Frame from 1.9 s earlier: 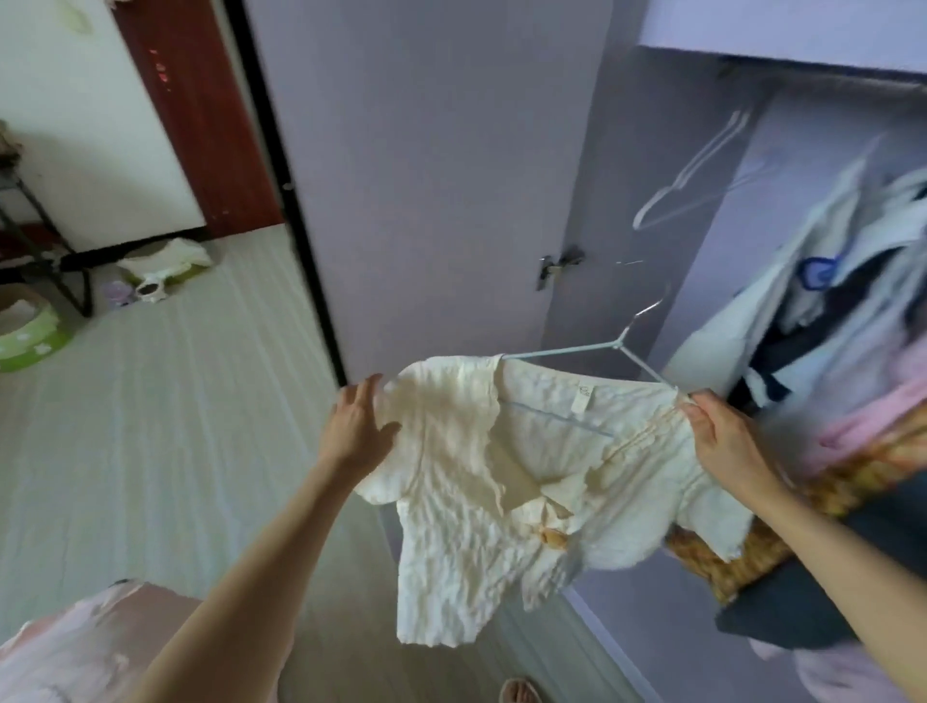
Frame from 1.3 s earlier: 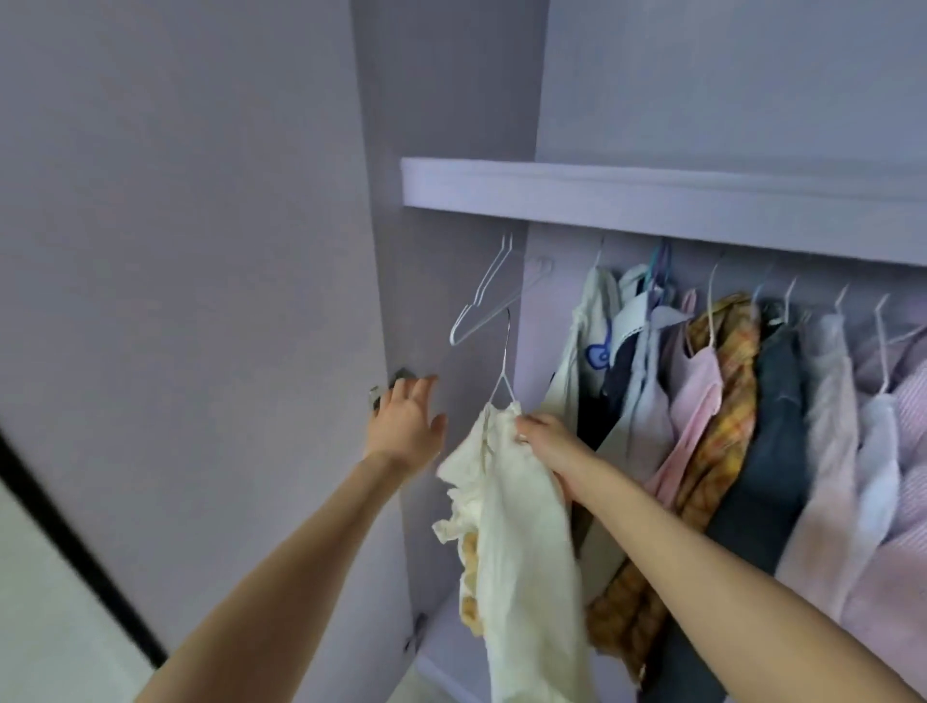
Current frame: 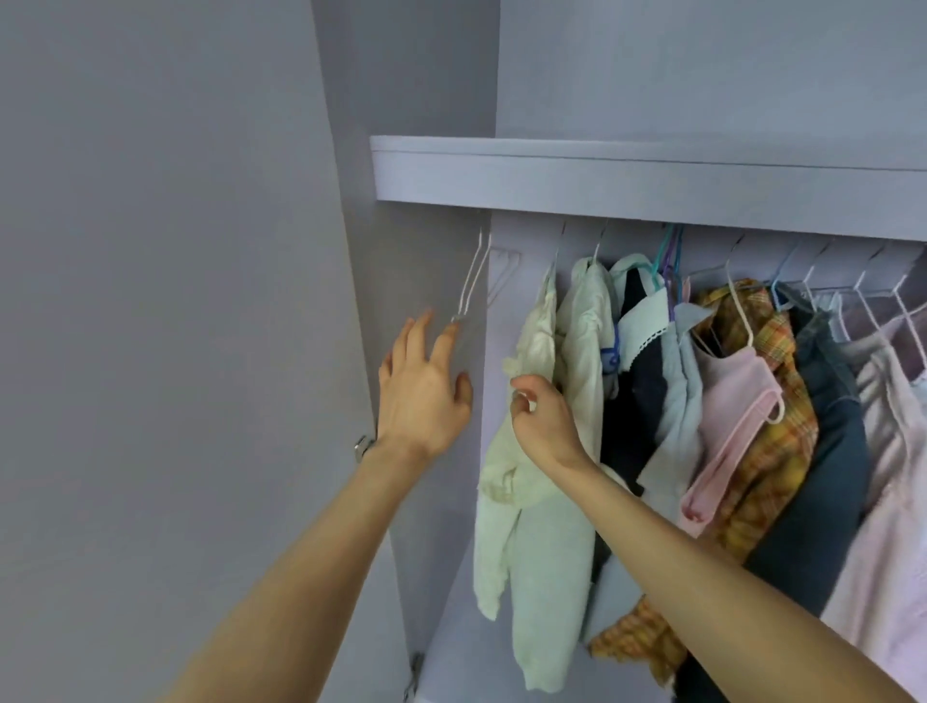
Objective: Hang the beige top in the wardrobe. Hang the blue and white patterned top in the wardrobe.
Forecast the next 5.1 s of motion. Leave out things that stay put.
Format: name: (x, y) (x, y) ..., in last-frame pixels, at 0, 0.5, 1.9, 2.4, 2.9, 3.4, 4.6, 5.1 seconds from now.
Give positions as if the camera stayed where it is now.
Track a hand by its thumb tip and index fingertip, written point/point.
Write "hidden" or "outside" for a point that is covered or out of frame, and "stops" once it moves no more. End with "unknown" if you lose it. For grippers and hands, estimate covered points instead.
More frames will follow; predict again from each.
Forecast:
left hand: (459, 371)/(450, 314) outside unknown
right hand: (518, 396)/(510, 377) outside unknown

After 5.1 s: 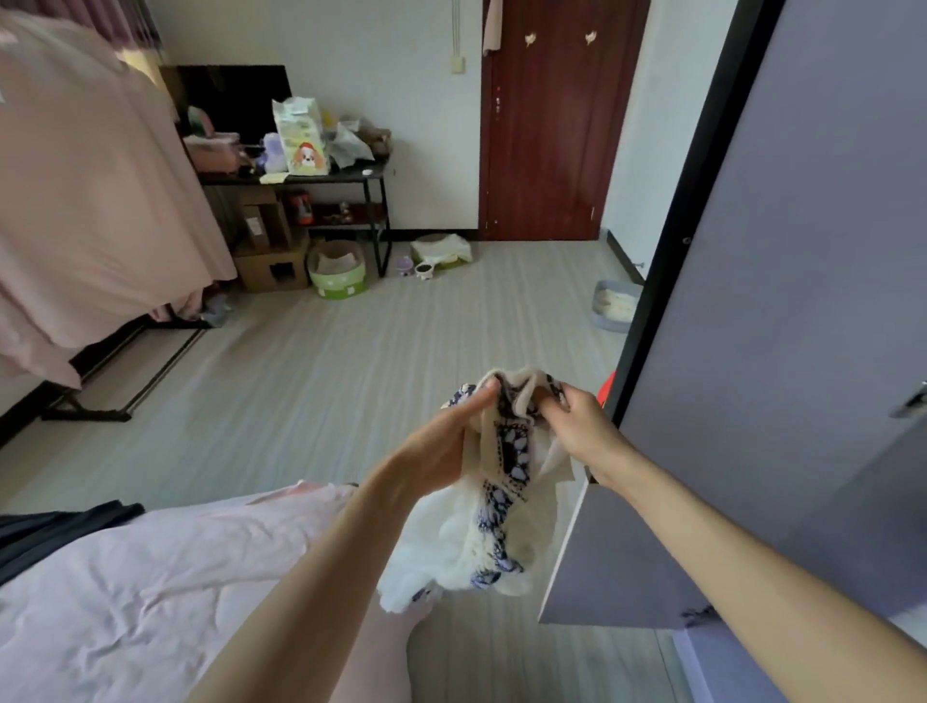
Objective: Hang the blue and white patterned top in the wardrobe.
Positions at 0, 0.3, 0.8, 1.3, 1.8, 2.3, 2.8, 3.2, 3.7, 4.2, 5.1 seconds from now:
blue and white patterned top: (485, 493) (531, 457) (660, 510) (904, 485) outside outside outside outside outside outside (898, 498)
left hand: (500, 387)/(529, 414) (490, 389)/(480, 371) (632, 419)/(617, 439) outside outside outside outside outside outside outside (908, 351)/(875, 389)
right hand: (531, 385)/(518, 391) (621, 362)/(614, 364) (788, 420)/(788, 432) outside outside outside outside outside outside outside outside

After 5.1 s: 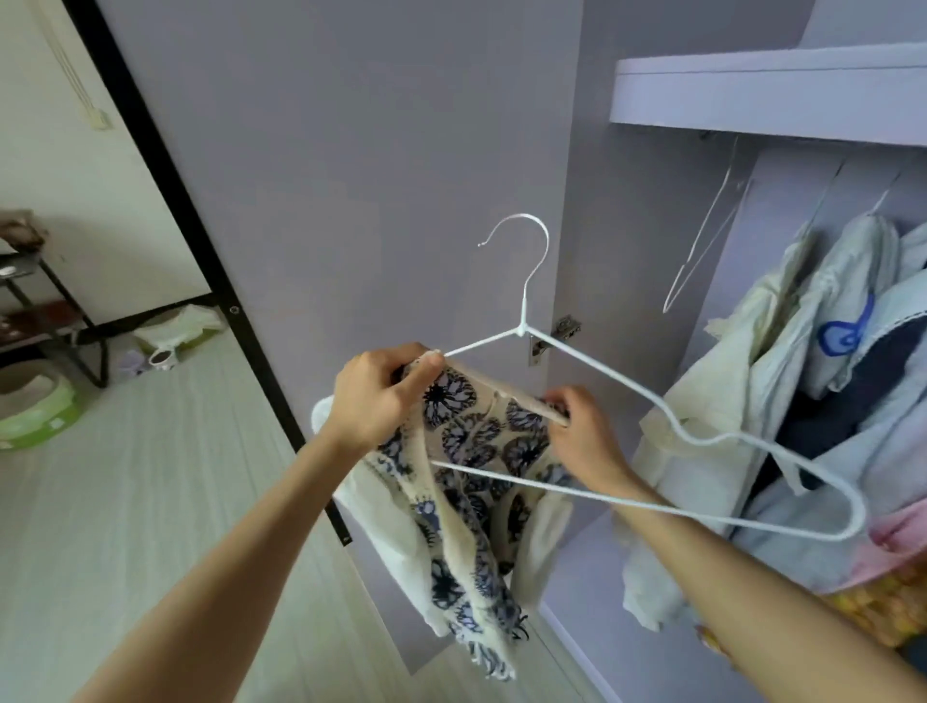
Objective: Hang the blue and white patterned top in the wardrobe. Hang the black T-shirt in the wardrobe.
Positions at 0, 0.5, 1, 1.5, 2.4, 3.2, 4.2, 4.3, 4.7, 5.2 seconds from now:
blue and white patterned top: (456, 493) (487, 508) (499, 489) (482, 481) (592, 534) (634, 404) (630, 356) (618, 383) (618, 383) hidden
white wire hanger: (523, 333) (505, 380) (500, 351) (516, 363) (641, 385) (723, 255) (739, 207) (737, 201) hidden hidden
left hand: (441, 349)/(435, 391) (407, 400)/(418, 396) (418, 388)/(431, 382) (443, 392)/(448, 386) (502, 397)/(508, 394) (606, 259)/(616, 212) (629, 232)/(650, 160) (611, 270)/(629, 206) (443, 471)/(446, 446) outside
right hand: (550, 421)/(541, 405) (655, 428)/(648, 398) (641, 384)/(639, 377) (630, 391)/(620, 349) (724, 458)/(722, 471) (720, 313)/(698, 312) (706, 279)/(711, 265) (681, 303)/(680, 289) (511, 460)/(492, 464) outside

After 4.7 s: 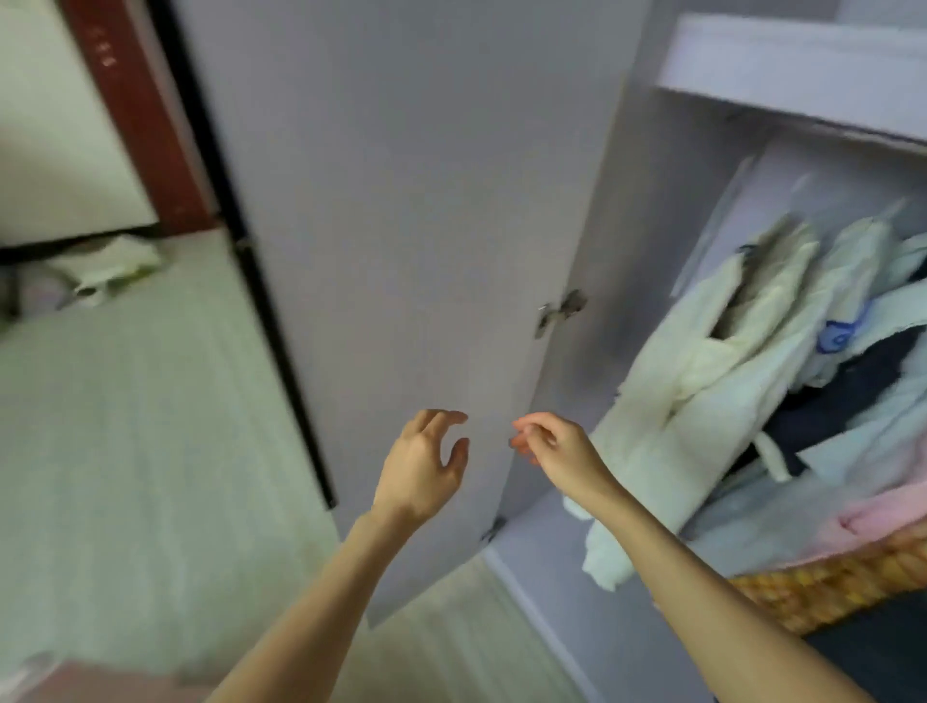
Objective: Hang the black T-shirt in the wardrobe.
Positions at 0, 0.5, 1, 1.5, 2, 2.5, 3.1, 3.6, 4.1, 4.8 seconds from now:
black T-shirt: hidden hidden hidden hidden hidden hidden hidden outside outside (364, 607)
left hand: (461, 437)/(463, 412) outside unknown
right hand: (529, 432)/(510, 433) (166, 700)/outside outside unknown

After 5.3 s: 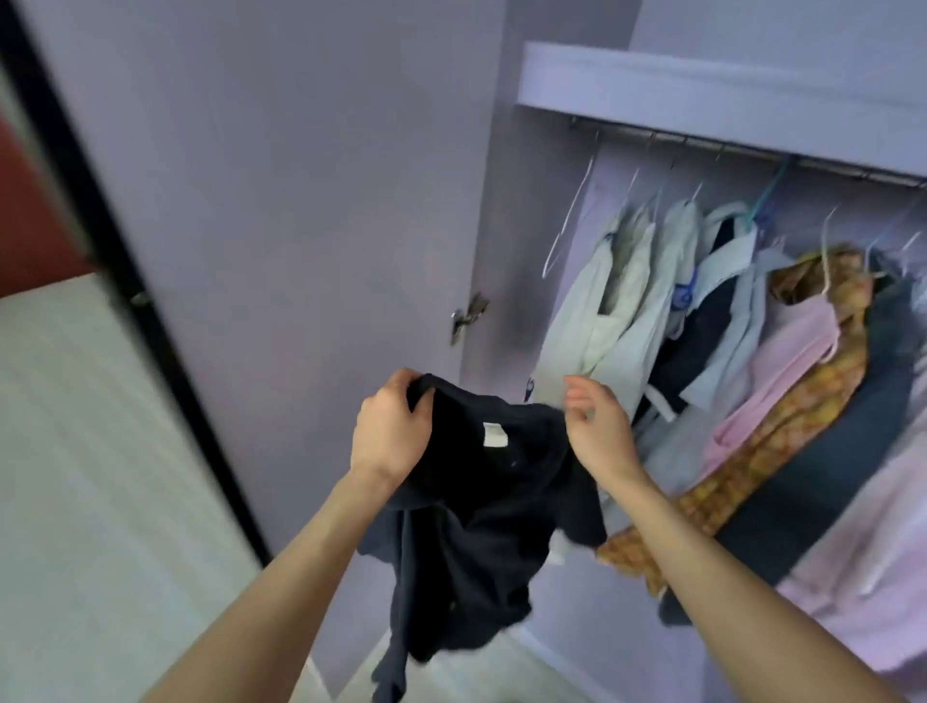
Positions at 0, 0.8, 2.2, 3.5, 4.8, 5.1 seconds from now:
black T-shirt: (471, 522) (505, 331) (489, 484) (440, 452) (490, 469) (502, 473)
white wire hanger: (589, 171) (595, 161) (646, 417) (559, 375) (536, 385) (536, 368)
left hand: (424, 386)/(425, 381) (479, 256)/(481, 244) (508, 393)/(517, 412) (423, 337)/(431, 376) (364, 386)/(358, 383) (400, 424)/(381, 388)
right hand: (577, 411)/(562, 382) (542, 229)/(538, 223) (637, 390)/(638, 418) (553, 364)/(538, 377) (513, 362)/(513, 387) (510, 347)/(508, 371)

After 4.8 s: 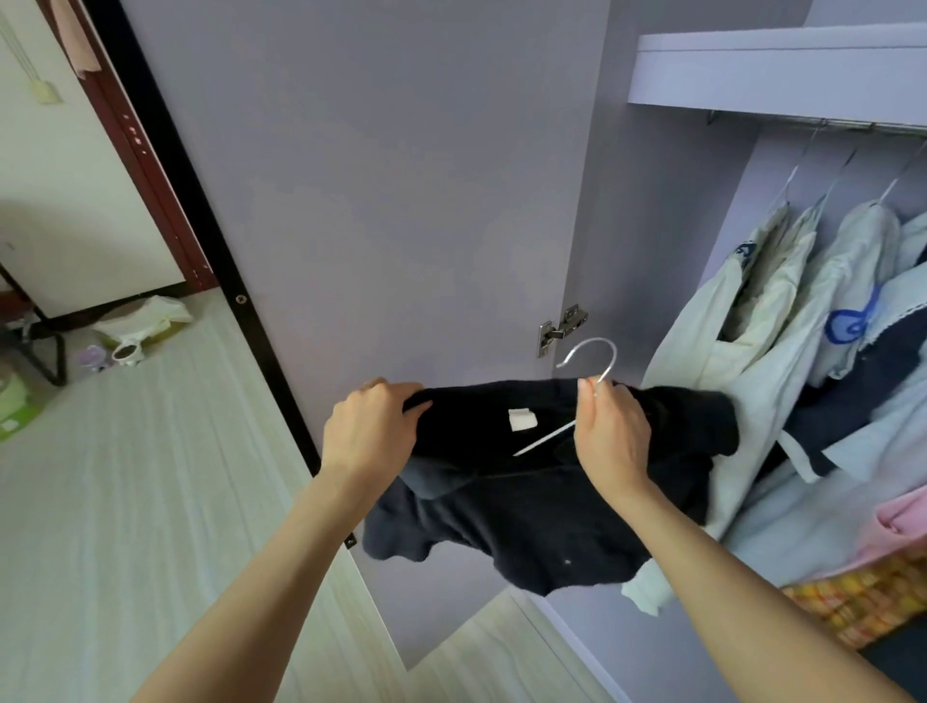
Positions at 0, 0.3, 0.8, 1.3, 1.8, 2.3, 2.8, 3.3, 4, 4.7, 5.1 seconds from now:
black T-shirt: (543, 493) (557, 500) (499, 511) (441, 545) (438, 544) (429, 534) (453, 550) (682, 576) (634, 340) (666, 304) (649, 307)
white wire hanger: (591, 413) (594, 395) (547, 416) (489, 474) (470, 432) (422, 436) (483, 470) (638, 394) (719, 170) (729, 183) (703, 185)
left hand: (425, 389)/(424, 385) (457, 430)/(447, 392) (456, 430)/(456, 433) (377, 546)/(388, 533) (371, 489)/(384, 492) (337, 475)/(352, 470) (400, 496)/(411, 496) (550, 406)/(553, 373) (614, 194)/(628, 142) (651, 155)/(697, 71) (620, 248)/(632, 187)
right hand: (590, 383)/(587, 410) (586, 366)/(584, 392) (558, 425)/(567, 399) (569, 442)/(553, 431) (542, 434)/(532, 423) (572, 440)/(569, 428) (589, 499)/(588, 499) (728, 494)/(735, 514) (698, 258)/(700, 270) (695, 228)/(702, 229) (657, 281)/(661, 266)

